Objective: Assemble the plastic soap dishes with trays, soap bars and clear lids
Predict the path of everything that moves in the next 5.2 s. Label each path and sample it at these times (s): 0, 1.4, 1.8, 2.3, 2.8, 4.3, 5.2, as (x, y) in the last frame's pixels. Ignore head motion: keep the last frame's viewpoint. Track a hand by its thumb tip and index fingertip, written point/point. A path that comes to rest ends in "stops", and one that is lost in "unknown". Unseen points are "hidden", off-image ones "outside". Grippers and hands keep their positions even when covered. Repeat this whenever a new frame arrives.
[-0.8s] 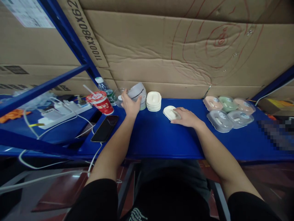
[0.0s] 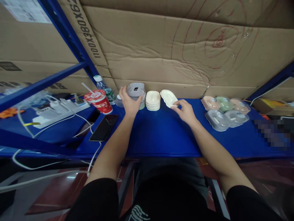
cream drain tray: (169, 99) (152, 95) stops
clear plastic lid: (218, 118) (194, 114) (170, 112) (133, 84) (116, 91) (122, 97) (122, 97)
gray soap dish base: (217, 122) (193, 117) (170, 116) (170, 115) (170, 115) (173, 109) (141, 78)
left hand: (141, 97)/(127, 85) (168, 115)/(166, 100) (166, 119)/(167, 107) (125, 89)/(126, 91) (112, 89)/(116, 92) (162, 112)/(161, 108) (145, 95)/(133, 89)
right hand: (171, 106)/(172, 106) (182, 121)/(184, 112) (170, 118)/(168, 108) (185, 109)/(183, 97) (176, 110)/(175, 103) (187, 106)/(180, 102) (179, 105)/(179, 102)

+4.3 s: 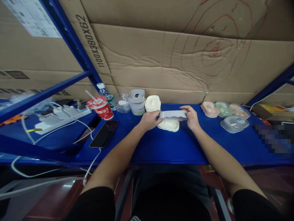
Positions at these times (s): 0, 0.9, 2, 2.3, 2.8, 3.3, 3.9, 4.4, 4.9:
gray soap dish base: (173, 115) (142, 86) (137, 95) stops
cream drain tray: (169, 125) (169, 125) (170, 124) (168, 120) (171, 112) (154, 101) stops
clear plastic lid: (210, 108) (210, 108) (210, 108) (210, 108) (210, 108) (210, 108) (209, 106) (179, 116) (177, 121)
pink soap dish base: (210, 110) (210, 110) (210, 110) (210, 110) (210, 110) (210, 110) (208, 108) (178, 118) (180, 119)
left hand: (162, 118)/(162, 114) (146, 102)/(135, 96) (168, 126)/(166, 121) (172, 130)/(169, 123) (168, 121)/(168, 117) (150, 109)/(149, 103) (161, 120)/(162, 115) (161, 120)/(162, 115) (167, 121)/(171, 111)
right hand: (187, 113)/(180, 108) (179, 111)/(179, 108) (179, 128)/(174, 126) (173, 128)/(174, 127) (172, 121)/(171, 118) (174, 119)/(171, 116) (198, 111)/(205, 104) (176, 126)/(173, 115) (187, 106)/(180, 110)

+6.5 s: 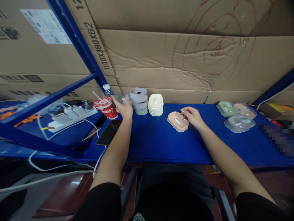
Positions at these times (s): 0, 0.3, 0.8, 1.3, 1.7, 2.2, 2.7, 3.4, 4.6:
pink soap dish base: (178, 121) (178, 121) (176, 121) (173, 117) (172, 119) (173, 120) (175, 115) (141, 91) (138, 90)
cream drain tray: hidden hidden hidden hidden hidden hidden (173, 127) (171, 125) (158, 96)
left hand: (127, 99)/(111, 95) (128, 100)/(117, 95) (140, 101)/(134, 94) (171, 124)/(169, 110) (171, 129)/(170, 111) (170, 130)/(170, 110) (169, 121)/(166, 110) (147, 97)/(135, 88) (146, 102)/(130, 93)
right hand: (181, 110)/(181, 112) (180, 111)/(180, 112) (175, 130)/(173, 117) (175, 125)/(172, 113) (175, 127)/(171, 115) (173, 128)/(170, 116) (178, 121)/(177, 105) (176, 124)/(174, 123) (163, 106)/(161, 105)

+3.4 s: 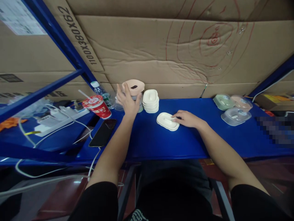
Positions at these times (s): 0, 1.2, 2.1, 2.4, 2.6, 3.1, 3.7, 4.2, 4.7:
pink soap dish base: (134, 87) (127, 87) stops
cream drain tray: (168, 122) (152, 92) (149, 97) (150, 97) (151, 96) (149, 95) stops
clear plastic lid: (237, 115) (237, 115) (204, 113) (196, 113) (188, 113) (171, 116) (160, 106) (113, 98) (118, 98)
gray soap dish base: (236, 117) (236, 117) (203, 116) (195, 115) (187, 115) (171, 119) stops
left hand: (140, 94)/(126, 84) (140, 99)/(122, 90) (154, 106)/(143, 92) (158, 109)/(149, 95) (157, 109)/(149, 95) (161, 111)/(159, 101) (144, 105)/(148, 104) (110, 94)/(103, 93) (116, 94)/(114, 92)
right hand: (173, 120)/(171, 119) (158, 102)/(157, 101) unknown

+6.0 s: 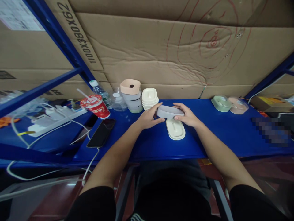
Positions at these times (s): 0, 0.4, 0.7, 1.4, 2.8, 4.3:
gray soap dish base: (170, 112) (164, 101) (126, 80) (131, 83) stops
cream drain tray: (175, 129) (175, 129) (175, 129) (175, 128) (150, 96) (149, 94)
clear plastic lid: (221, 102) (221, 102) (221, 102) (221, 102) (221, 102) (201, 103)
green soap dish base: (221, 104) (221, 104) (221, 104) (221, 104) (221, 104) (200, 106)
left hand: (165, 121)/(162, 103) (159, 114)/(152, 95) (137, 96)/(113, 84) (140, 93)/(118, 80) (151, 104)/(154, 100) (161, 110)/(162, 105)
right hand: (173, 118)/(172, 103) (174, 117)/(178, 95) (171, 117)/(173, 100) (169, 125)/(167, 114) (172, 114)/(172, 107) (196, 105)/(205, 99)

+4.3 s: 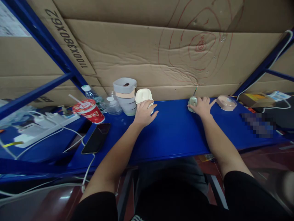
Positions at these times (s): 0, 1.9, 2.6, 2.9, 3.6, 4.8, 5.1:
clear plastic lid: (194, 103) hidden (114, 103) stops
green soap dish base: (193, 106) (170, 116) (168, 115) (168, 116) (173, 112) (123, 79) (125, 79)
right hand: (190, 104)/(198, 99) (175, 106)/(173, 105) (169, 126)/(166, 111) (169, 123)/(166, 112) (182, 103)/(172, 109) (170, 127)/(167, 116) (172, 129)/(168, 118)

